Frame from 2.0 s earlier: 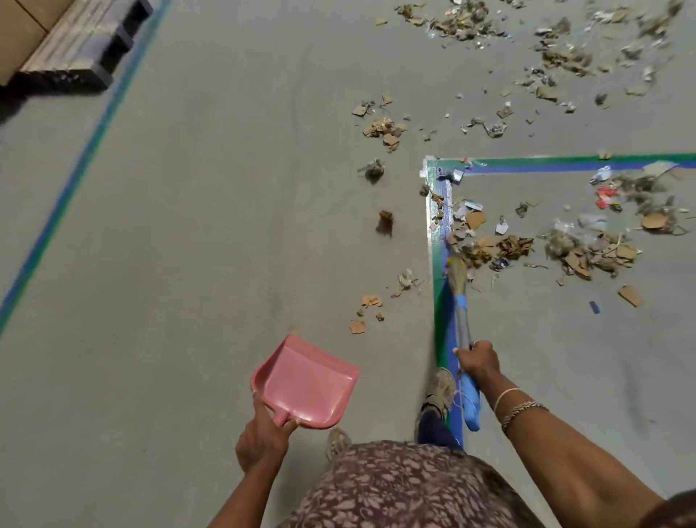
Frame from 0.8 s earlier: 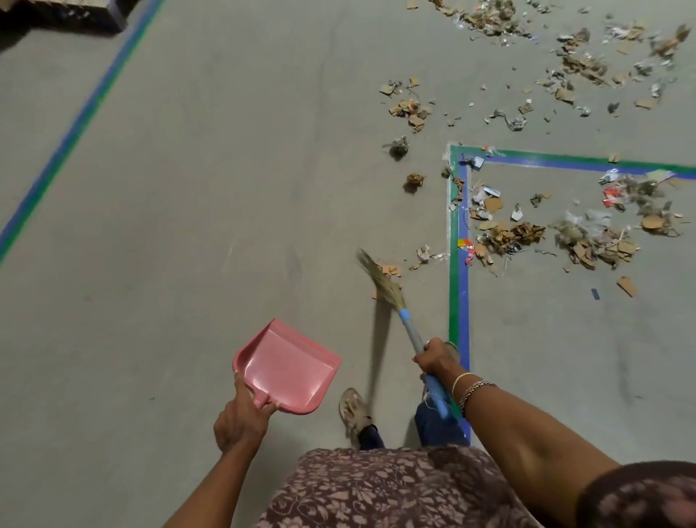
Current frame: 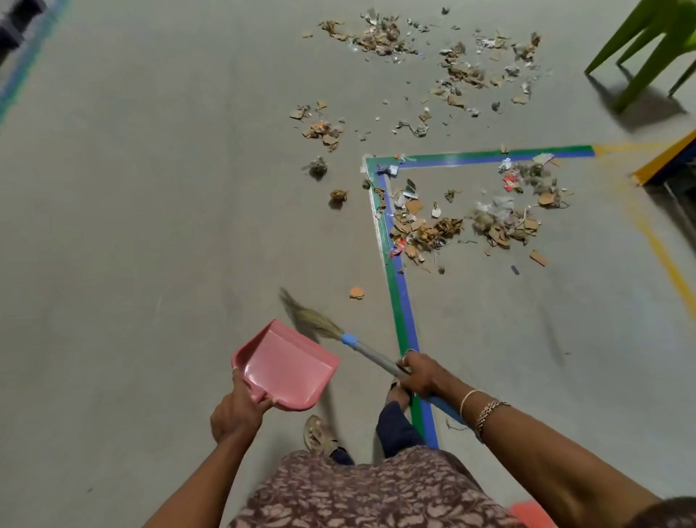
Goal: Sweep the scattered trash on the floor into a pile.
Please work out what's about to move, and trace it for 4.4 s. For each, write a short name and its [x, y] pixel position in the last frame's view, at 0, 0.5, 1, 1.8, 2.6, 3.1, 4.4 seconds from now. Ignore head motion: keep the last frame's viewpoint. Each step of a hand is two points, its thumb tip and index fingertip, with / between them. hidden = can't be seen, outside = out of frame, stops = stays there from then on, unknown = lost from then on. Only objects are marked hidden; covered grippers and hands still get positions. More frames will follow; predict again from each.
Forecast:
pink plastic dustpan: [285, 366] [331, 337] [373, 290] [379, 225] [415, 197] [442, 220] [347, 244]
grass broom with blue and grey handle: [375, 357] [466, 318] [497, 277] [466, 245] [497, 234] [546, 236] [480, 234]
cardboard and paper scraps: [462, 228] [492, 210] [525, 201] [505, 167] [532, 132] [556, 152] [512, 167]
left hand: [278, 398]/[234, 367] [322, 365]/[281, 332] [367, 314]/[326, 282] [371, 245]/[337, 219] [406, 210]/[377, 184] [441, 237]/[406, 212] [342, 268]/[305, 238]
right hand: [400, 386]/[404, 380] [476, 347]/[480, 344] [496, 303]/[502, 304] [476, 262]/[478, 260] [512, 248]/[511, 244] [548, 250]/[552, 252] [488, 252]/[493, 256]

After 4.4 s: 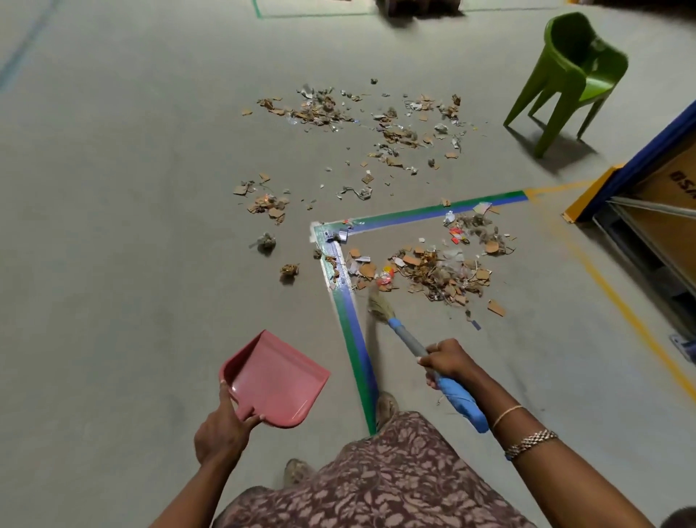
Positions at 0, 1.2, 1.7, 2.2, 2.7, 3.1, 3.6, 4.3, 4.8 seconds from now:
pink plastic dustpan: [273, 379] [208, 304] [207, 271] [181, 261] [193, 244] [213, 236] [198, 226] [180, 202] [163, 190]
grass broom with blue and grey handle: [415, 346] [323, 270] [335, 256] [274, 270] [325, 261] [290, 253] [253, 236] [297, 209] [254, 180]
brown crumpled paper ball: [289, 271] [295, 217] [343, 228] [368, 234] stops
cardboard and paper scraps: [435, 272] [398, 224] [383, 212] [361, 209] [358, 209] [429, 276] stops
left hand: [267, 413]/[222, 381] [192, 327]/[155, 297] [189, 289]/[165, 258] [159, 277]/[144, 245] [172, 259]/[161, 227] [193, 250]/[185, 216] [178, 240]/[165, 213] [165, 215]/[140, 188] [148, 203]/[125, 181]
right hand: [425, 369]/[432, 369] [329, 285]/[332, 286] [329, 277]/[339, 277] [273, 283]/[280, 284] [315, 274]/[322, 278] [284, 269]/[300, 264] [256, 248]/[265, 246] [285, 221]/[290, 226] [243, 191]/[257, 189]

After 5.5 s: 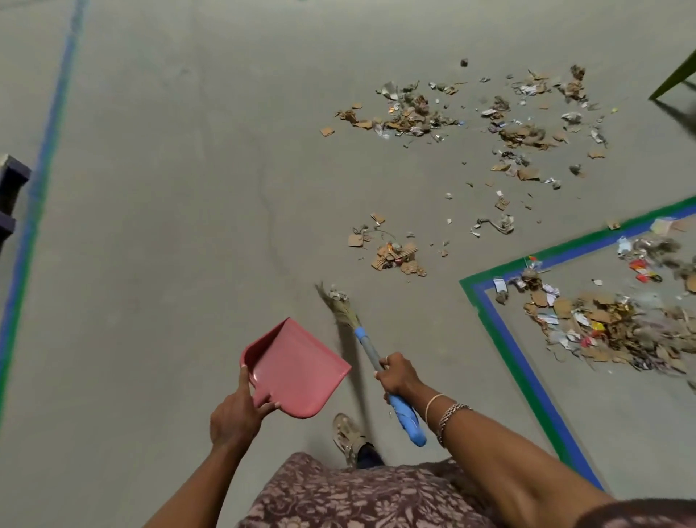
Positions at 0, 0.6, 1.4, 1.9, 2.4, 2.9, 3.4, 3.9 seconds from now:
pink plastic dustpan: [295, 368] [321, 334] [313, 257] [343, 231] [335, 213] [297, 204] [300, 200] [292, 210]
grass broom with blue and grey handle: [373, 355] [453, 329] [380, 252] [484, 255] [454, 247] [355, 229] [425, 252] [362, 245]
grey crumpled paper ball: [337, 296] [400, 245] [400, 245] hidden hidden hidden hidden hidden
cardboard and paper scraps: [620, 329] [620, 329] [620, 329] [612, 297] [588, 292] [588, 292] [526, 226] [529, 229]
left hand: [280, 400]/[240, 364] [305, 362]/[276, 322] [297, 277]/[270, 238] [328, 248]/[307, 216] [316, 223]/[305, 190] [276, 212]/[271, 181] [277, 205]/[277, 176] [271, 216]/[270, 186]
right hand: [378, 376]/[383, 370] [435, 346]/[440, 347] [380, 266]/[386, 264] [472, 269]/[480, 273] [440, 261]/[451, 262] [352, 244]/[362, 241] [403, 265]/[418, 266] [351, 266]/[366, 259]

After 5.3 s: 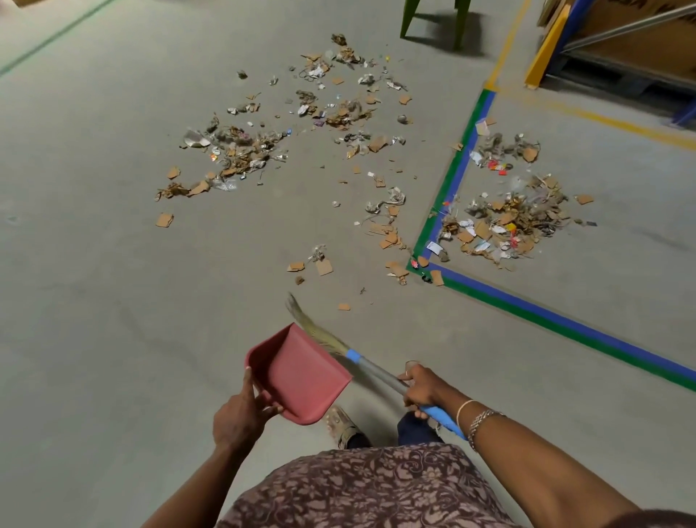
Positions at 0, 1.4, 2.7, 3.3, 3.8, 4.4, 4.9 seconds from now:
pink plastic dustpan: [296, 373] [265, 367] [318, 289] [391, 242] [414, 239] [414, 255] [416, 251]
grass broom with blue and grey handle: [380, 373] [339, 328] [389, 273] [511, 221] [494, 268] [559, 272] [523, 263]
cardboard and paper scraps: [506, 221] [506, 221] [506, 221] [531, 190] [548, 174] [536, 181] [516, 208]
left hand: [279, 405]/[245, 366] [255, 402]/[210, 368] [305, 316]/[269, 282] [381, 261]/[346, 231] [401, 256]/[375, 225] [398, 270]/[374, 237] [402, 266]/[379, 232]
right hand: [412, 405]/[403, 385] [357, 353]/[359, 337] [406, 294]/[404, 292] [514, 246]/[514, 240] [524, 288]/[516, 276] [563, 297]/[566, 297] [539, 295]/[537, 281]

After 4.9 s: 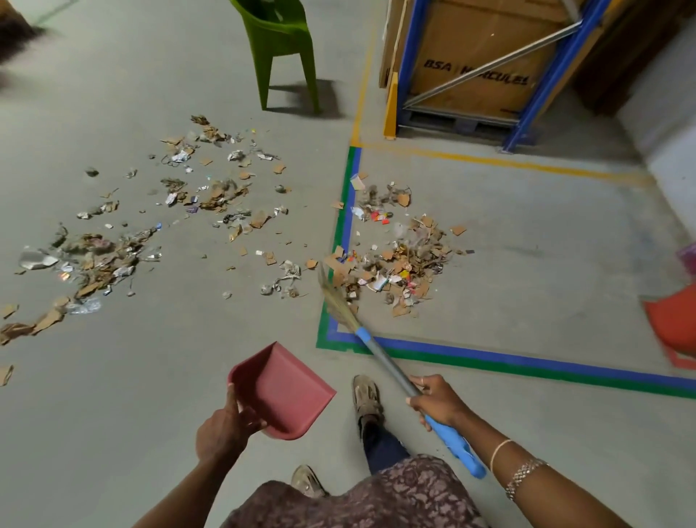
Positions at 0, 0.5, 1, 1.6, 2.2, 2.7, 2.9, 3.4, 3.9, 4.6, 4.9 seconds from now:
pink plastic dustpan: [280, 391] [261, 349] [272, 327] [199, 333] [145, 350] [165, 317] [162, 311] [152, 289] [164, 261] [167, 239] [170, 235]
grass broom with blue and grey handle: [393, 368] [362, 316] [412, 272] [287, 290] [247, 299] [288, 281] [250, 276] [216, 247] [307, 240] [252, 254] [270, 266]
cardboard and paper scraps: [397, 267] [397, 267] [409, 248] [391, 251] [391, 251] [378, 245] [377, 239] [377, 239] [361, 221] [319, 196] [359, 229]
left hand: [264, 419]/[231, 382] [257, 379]/[209, 360] [269, 352]/[225, 338] [185, 362]/[142, 340] [127, 380]/[86, 359] [145, 344]/[110, 318] [146, 337]/[112, 311] [136, 312]/[99, 287] [145, 281]/[120, 250] [144, 252]/[135, 221] [147, 244]/[140, 214]
right hand: [414, 406]/[411, 383] [378, 338]/[381, 337] [420, 292]/[423, 294] [300, 309]/[302, 312] [252, 324]/[252, 321] [281, 301]/[290, 301] [252, 295]/[262, 297] [224, 263]/[227, 258] [298, 259]/[299, 261] [253, 270]/[255, 271] unknown

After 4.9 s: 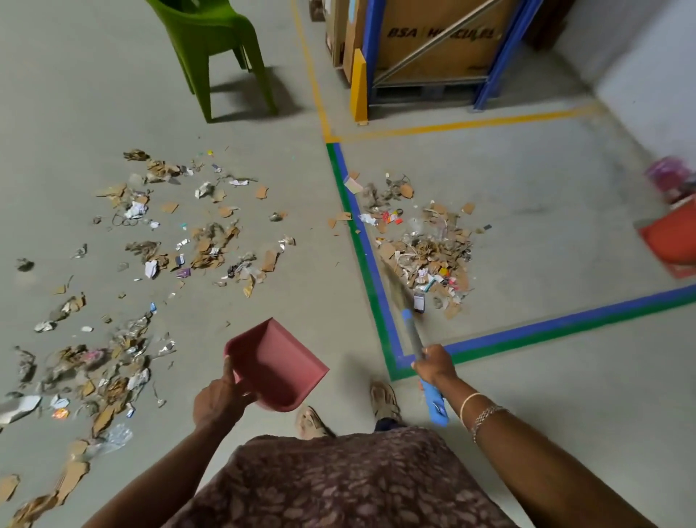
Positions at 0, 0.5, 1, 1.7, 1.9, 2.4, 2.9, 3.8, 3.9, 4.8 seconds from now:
pink plastic dustpan: [275, 365] [310, 346] [384, 401] [342, 494] outside outside outside outside outside outside
grass broom with blue and grey handle: [406, 357] [455, 370] [526, 369] [452, 424] [404, 487] outside outside outside outside outside
left hand: [259, 391]/[226, 353] [293, 369]/[259, 331] [378, 427]/[334, 401] outside outside outside outside outside outside outside

